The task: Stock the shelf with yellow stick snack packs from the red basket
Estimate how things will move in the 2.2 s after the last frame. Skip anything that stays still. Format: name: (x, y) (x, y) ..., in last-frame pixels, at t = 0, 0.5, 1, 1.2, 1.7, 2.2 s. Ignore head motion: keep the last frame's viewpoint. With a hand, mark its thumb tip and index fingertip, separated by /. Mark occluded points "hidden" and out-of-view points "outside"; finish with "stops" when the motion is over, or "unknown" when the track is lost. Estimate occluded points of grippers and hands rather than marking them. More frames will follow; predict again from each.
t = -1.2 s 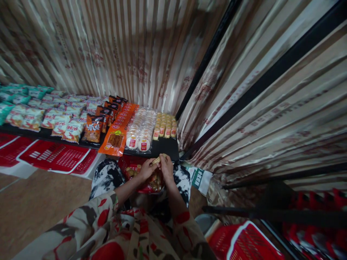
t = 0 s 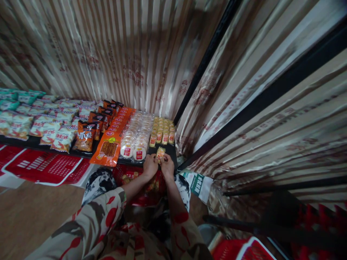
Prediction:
yellow stick snack pack: (160, 153) (161, 148) (160, 142) stops
left hand: (156, 158)/(157, 156) (156, 155)/(158, 151) (158, 149)/(159, 146) stops
right hand: (161, 158)/(161, 154) (163, 151)/(163, 148) (162, 147)/(163, 143) stops

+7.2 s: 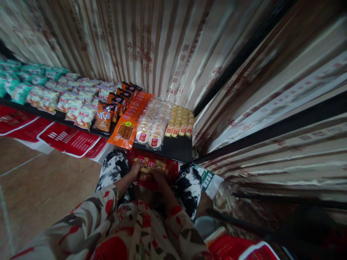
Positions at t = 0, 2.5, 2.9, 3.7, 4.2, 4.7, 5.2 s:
yellow stick snack pack: hidden (161, 165) (165, 162) (177, 150) (178, 146) (182, 141) (184, 137)
left hand: (142, 167)/(143, 166) (160, 168)/(161, 165) (163, 165)/(164, 161) (171, 155)/(174, 148) (174, 152)/(177, 146) (179, 147)/(181, 142) (182, 142)/(182, 139)

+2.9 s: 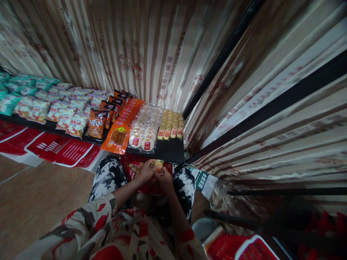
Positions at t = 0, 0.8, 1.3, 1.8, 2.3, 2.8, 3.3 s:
yellow stick snack pack: (158, 165) (168, 151) (170, 148) (173, 143) (175, 139) (175, 136) (174, 135)
left hand: (157, 167)/(158, 163) (163, 157)/(166, 150) (167, 154)/(168, 148) (171, 149)/(172, 144) (173, 143)/(173, 141) stops
right hand: (155, 171)/(157, 171) (166, 157)/(167, 155) (169, 153)/(170, 150) (172, 149)/(174, 146) (174, 144)/(176, 142) stops

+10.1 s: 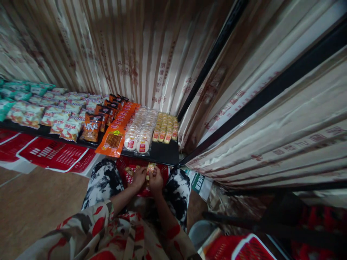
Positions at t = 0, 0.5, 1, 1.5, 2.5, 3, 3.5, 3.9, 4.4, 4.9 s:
yellow stick snack pack: (151, 170) (158, 161) (166, 153) (171, 148) (175, 141) stops
left hand: (146, 170)/(149, 169) (152, 164)/(154, 161) (162, 156)/(164, 153) (168, 150)/(169, 149) (167, 146)/(169, 142) (168, 146)/(169, 142) (167, 146)/(169, 143) (168, 147)/(169, 143) (167, 150)/(170, 149) (158, 166)/(162, 168)
right hand: (151, 171)/(153, 166) (157, 164)/(162, 158) (166, 157)/(170, 151) (170, 152)/(175, 148) (174, 144)/(177, 141) (174, 142)/(176, 139) (172, 145)/(175, 139) (172, 147)/(175, 139) (172, 149)/(174, 142) (161, 165)/(157, 161)

